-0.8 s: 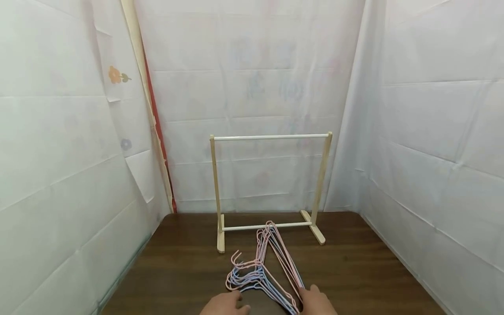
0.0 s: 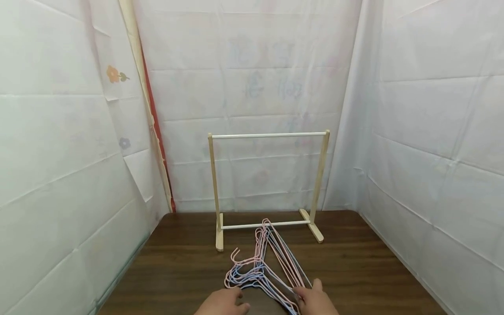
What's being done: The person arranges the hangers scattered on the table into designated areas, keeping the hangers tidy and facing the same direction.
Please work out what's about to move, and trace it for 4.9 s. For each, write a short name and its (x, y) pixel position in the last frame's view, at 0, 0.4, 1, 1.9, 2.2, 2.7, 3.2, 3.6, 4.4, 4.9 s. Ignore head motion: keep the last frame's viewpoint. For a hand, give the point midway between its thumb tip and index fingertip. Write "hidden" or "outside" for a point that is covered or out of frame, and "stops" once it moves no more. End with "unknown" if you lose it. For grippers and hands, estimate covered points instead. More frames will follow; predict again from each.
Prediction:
blue wire hanger: hidden (285, 259) (284, 261) (278, 266) (277, 269) (270, 271) (262, 259) (259, 246) (253, 229) (263, 208)
pink wire hanger: (275, 257) (278, 257) (283, 257) (279, 255) (277, 254) (284, 256) (287, 259) stops
left hand: (238, 306) (238, 308) (238, 307) (239, 267) (248, 266) (257, 282) (247, 278) (242, 268) (243, 215) (254, 239)
right hand: (289, 297) (297, 292) (303, 296) (301, 285) (297, 285) (285, 291) (296, 288) (293, 280) (271, 270) (263, 249)

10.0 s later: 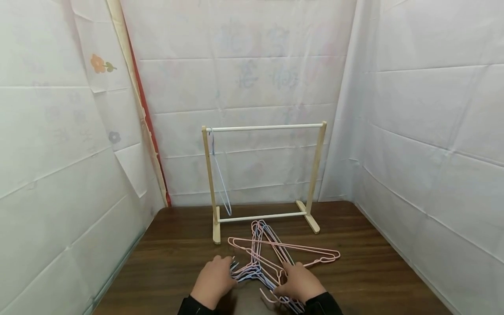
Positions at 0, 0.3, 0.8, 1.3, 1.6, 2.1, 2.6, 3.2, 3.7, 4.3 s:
pink wire hanger: (284, 252) (284, 252) (284, 252) (284, 247) (283, 247) (289, 243) (285, 243) (282, 241) (272, 241) (263, 223)
left hand: (227, 275) (226, 284) (226, 285) (226, 286) (226, 286) (226, 284) (233, 246) (230, 248) (211, 235) (199, 204)
right hand: (270, 280) (272, 291) (274, 286) (279, 277) (287, 273) (291, 259) (288, 260) (300, 234) (299, 248) (297, 256)

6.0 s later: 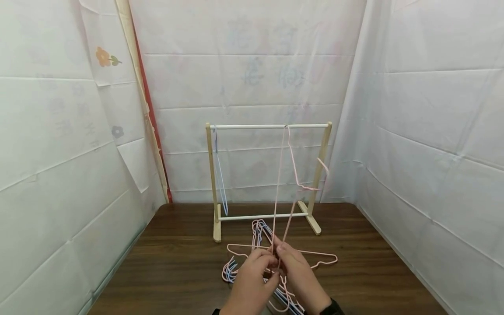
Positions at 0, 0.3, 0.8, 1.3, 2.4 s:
pink wire hanger: (287, 198) (280, 198) (255, 191) (238, 181) (227, 171)
left hand: (272, 271) (270, 258) (261, 256) (246, 233) (230, 207)
right hand: (266, 244) (263, 241) (248, 231) (233, 211) (223, 195)

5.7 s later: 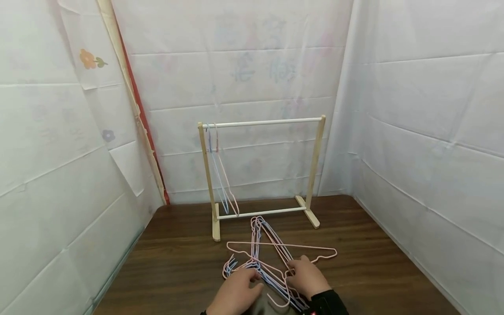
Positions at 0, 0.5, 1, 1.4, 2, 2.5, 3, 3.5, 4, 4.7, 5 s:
pink wire hanger: (282, 254) (278, 262) (286, 266) (303, 264) (303, 263) (271, 240) (259, 223) (271, 214) (275, 197) (261, 201) (245, 193)
left hand: (256, 285) (255, 283) (247, 265) (269, 296) (263, 296) (207, 247) (190, 201) (211, 159) (249, 213) (259, 262) (248, 248)
right hand: (281, 274) (288, 278) (287, 253) (303, 238) (311, 238) (310, 239) (310, 252) (302, 275) (280, 255) (253, 242) (239, 228)

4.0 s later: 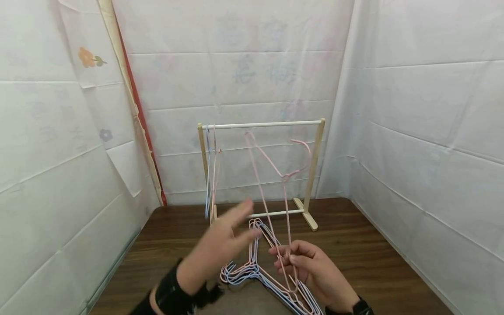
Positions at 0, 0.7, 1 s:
pink wire hanger: (276, 200) (261, 203) (245, 195)
left hand: (249, 216) (258, 265) (247, 251)
right hand: (280, 259) (252, 245) (238, 230)

